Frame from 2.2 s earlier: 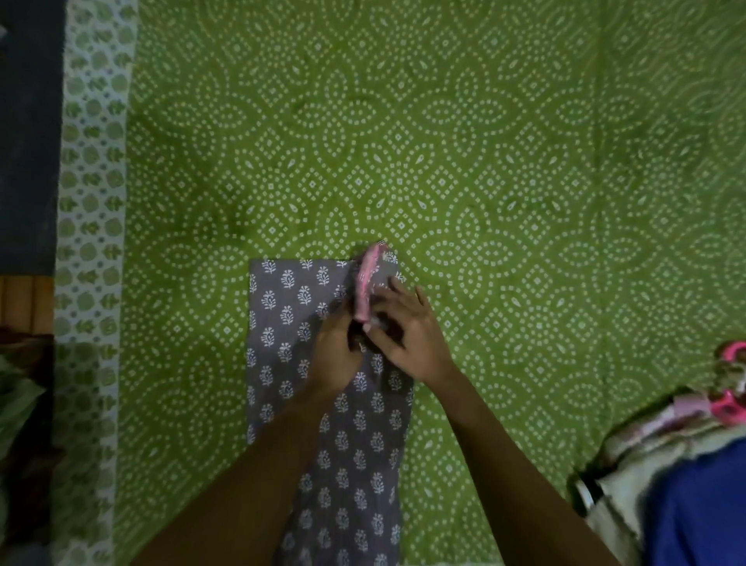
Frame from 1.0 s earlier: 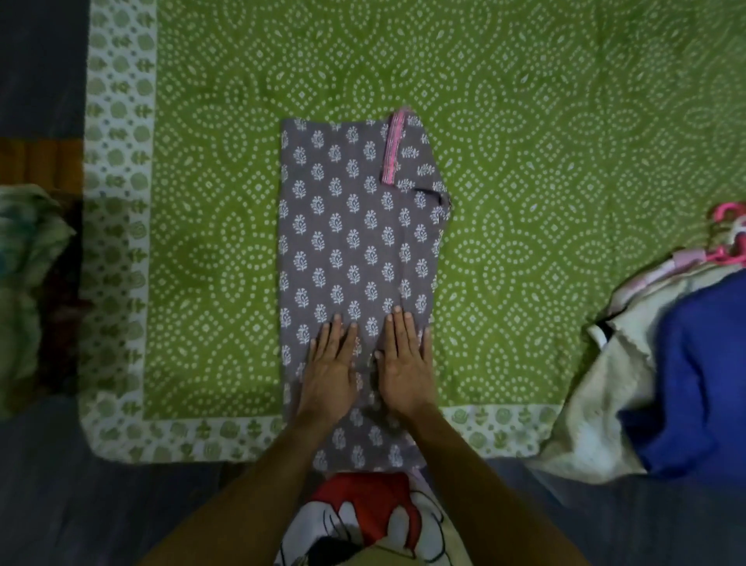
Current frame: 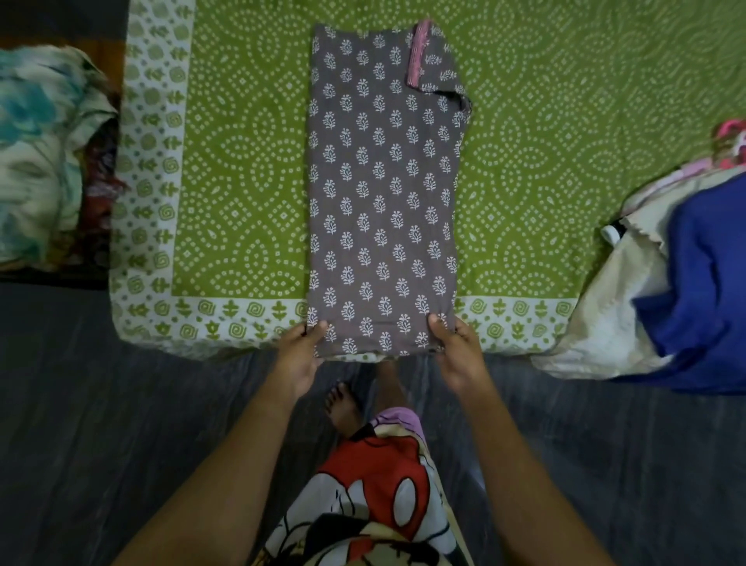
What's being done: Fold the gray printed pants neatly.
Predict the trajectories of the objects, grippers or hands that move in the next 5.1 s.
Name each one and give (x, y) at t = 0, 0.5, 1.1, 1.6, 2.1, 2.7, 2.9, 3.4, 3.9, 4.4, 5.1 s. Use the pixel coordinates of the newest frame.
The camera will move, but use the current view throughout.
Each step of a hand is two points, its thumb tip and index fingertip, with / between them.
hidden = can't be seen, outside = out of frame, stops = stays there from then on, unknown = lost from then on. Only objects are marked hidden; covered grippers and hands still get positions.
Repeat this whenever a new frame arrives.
gray printed garment: (382, 193) (387, 200) (384, 151) (384, 148) (384, 159) (391, 187) (396, 254) (396, 260) (397, 262) (389, 209) (393, 207)
left hand: (328, 324)/(332, 318) (331, 314)/(330, 310) (357, 220)/(344, 204) (315, 213)/(307, 221) (382, 282)/(364, 213) (335, 290)/(374, 261) (342, 351)/(357, 351) (352, 287)/(359, 254) (339, 331)/(363, 282) (317, 177)/(311, 152) (404, 215)/(382, 220)
right hand: (426, 319)/(425, 311) (456, 310)/(471, 293) (396, 208)/(405, 183) (426, 204)/(407, 176) (381, 257)/(393, 209) (418, 288)/(397, 262) (428, 345)/(408, 328) (411, 279)/(412, 244) (434, 323)/(403, 277) (434, 171)/(425, 143) (377, 185)/(397, 177)

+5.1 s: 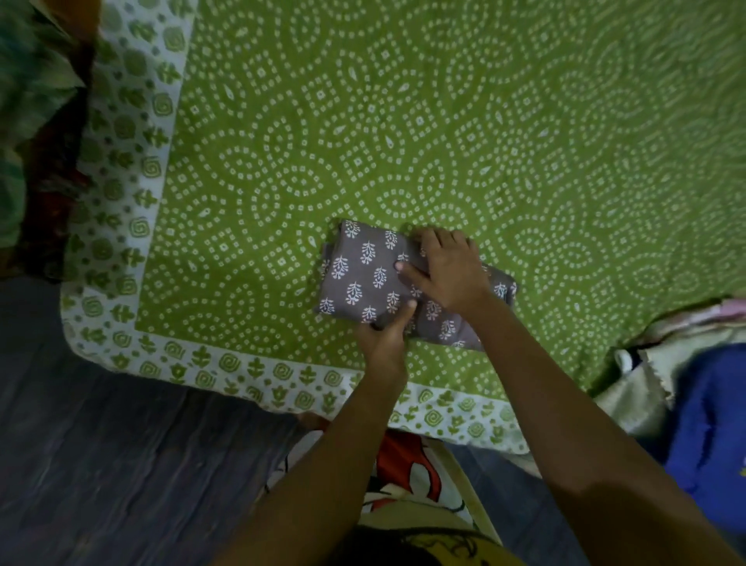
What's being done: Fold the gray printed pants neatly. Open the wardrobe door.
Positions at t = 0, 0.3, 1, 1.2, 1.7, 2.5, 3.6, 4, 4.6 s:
gray printed garment: (408, 284) (388, 296) outside outside outside hidden hidden hidden hidden
left hand: (418, 304)/(391, 290) (382, 287)/(364, 258) outside outside outside unknown
right hand: (397, 260)/(421, 241) (382, 235)/(377, 253) outside outside outside unknown

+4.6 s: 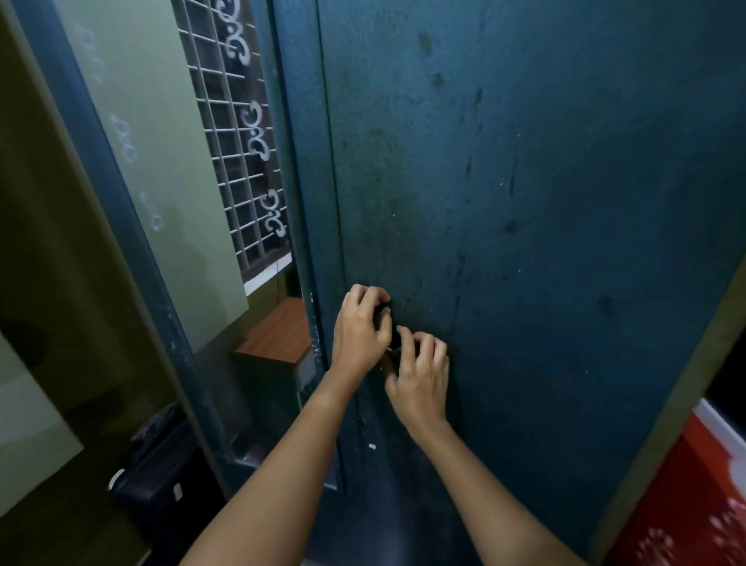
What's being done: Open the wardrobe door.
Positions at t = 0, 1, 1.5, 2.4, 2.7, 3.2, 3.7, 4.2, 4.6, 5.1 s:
blue metal wardrobe door: (513, 268) (524, 292) (513, 282) (601, 397) (693, 427) outside outside outside stops
mirrored wardrobe door: (204, 233) (204, 233) (204, 233) (204, 233) (204, 233) (204, 233) (204, 233) (204, 233) (213, 235) (197, 298)
left hand: (384, 310)/(383, 300) (368, 321)/(374, 277) (369, 355)/(359, 300) outside unknown
right hand: (397, 372)/(405, 332) (388, 345)/(399, 352) (392, 355)/(403, 361) outside outside unknown

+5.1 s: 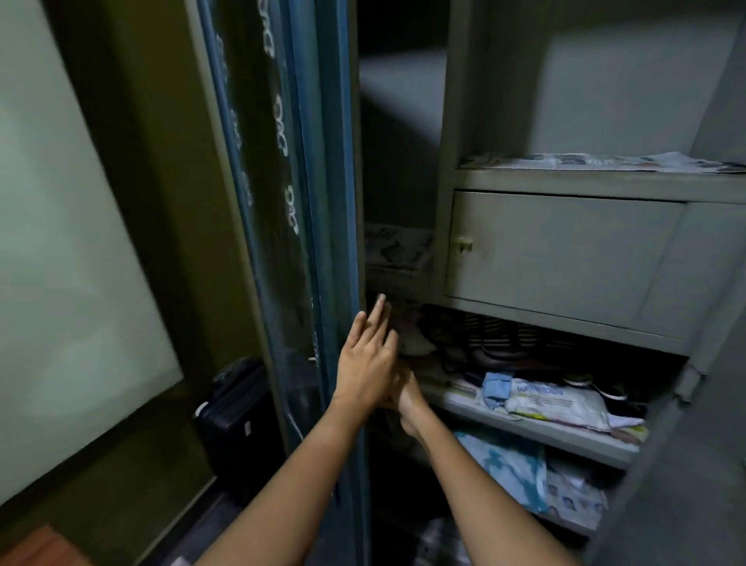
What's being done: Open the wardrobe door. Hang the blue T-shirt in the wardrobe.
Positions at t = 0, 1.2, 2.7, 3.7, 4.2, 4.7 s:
mirrored wardrobe door: (303, 257) (81, 260) hidden hidden hidden hidden
left hand: (391, 363)/(387, 345) (54, 349)/(25, 302) (558, 291)/(589, 302) unknown
right hand: (388, 364)/(375, 360) (104, 338)/(92, 294) (585, 331)/(601, 328) unknown

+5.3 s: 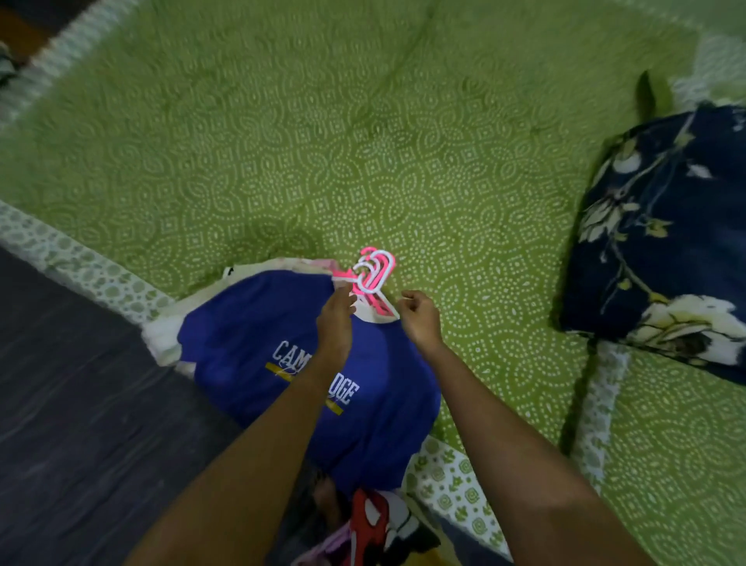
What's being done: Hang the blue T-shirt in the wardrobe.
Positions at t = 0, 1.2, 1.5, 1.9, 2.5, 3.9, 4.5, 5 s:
blue T-shirt on white hanger: (332, 385) (314, 396) (310, 528) outside hidden hidden hidden hidden
left hand: (347, 288)/(355, 289) (316, 330)/(326, 333) (222, 481)/(231, 464) unknown
right hand: (398, 305)/(399, 299) (336, 352)/(342, 340) (294, 511)/(313, 477) outside unknown

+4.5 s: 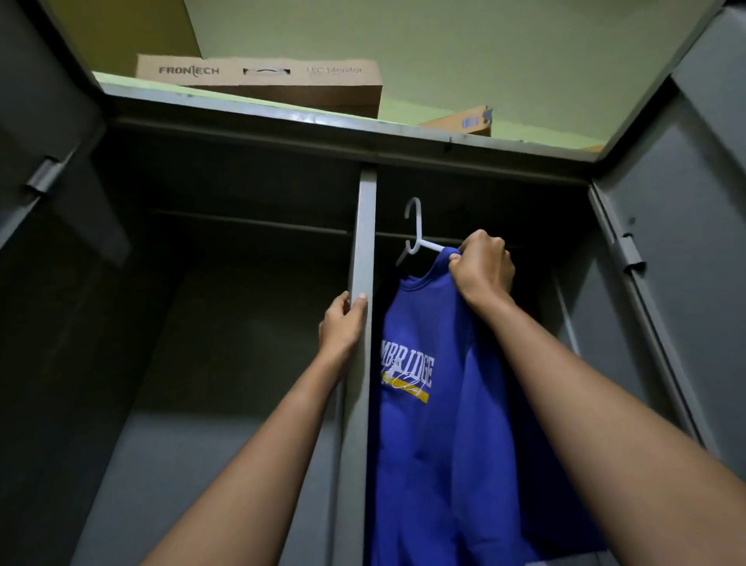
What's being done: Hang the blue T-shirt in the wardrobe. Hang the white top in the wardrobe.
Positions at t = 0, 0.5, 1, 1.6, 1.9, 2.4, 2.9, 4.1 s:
blue T-shirt on white hanger: (449, 420) (421, 388) (418, 394) (363, 413) (310, 379) (310, 379) hidden hidden
left hand: (369, 288)/(354, 291) (370, 275)/(369, 276) (370, 276)/(361, 278) (354, 316)/(369, 327) (373, 379)/(389, 390) unknown
right hand: (459, 250)/(464, 245) (429, 256)/(429, 253) (397, 249)/(402, 252) (394, 284)/(387, 319) (441, 350)/(422, 392) unknown

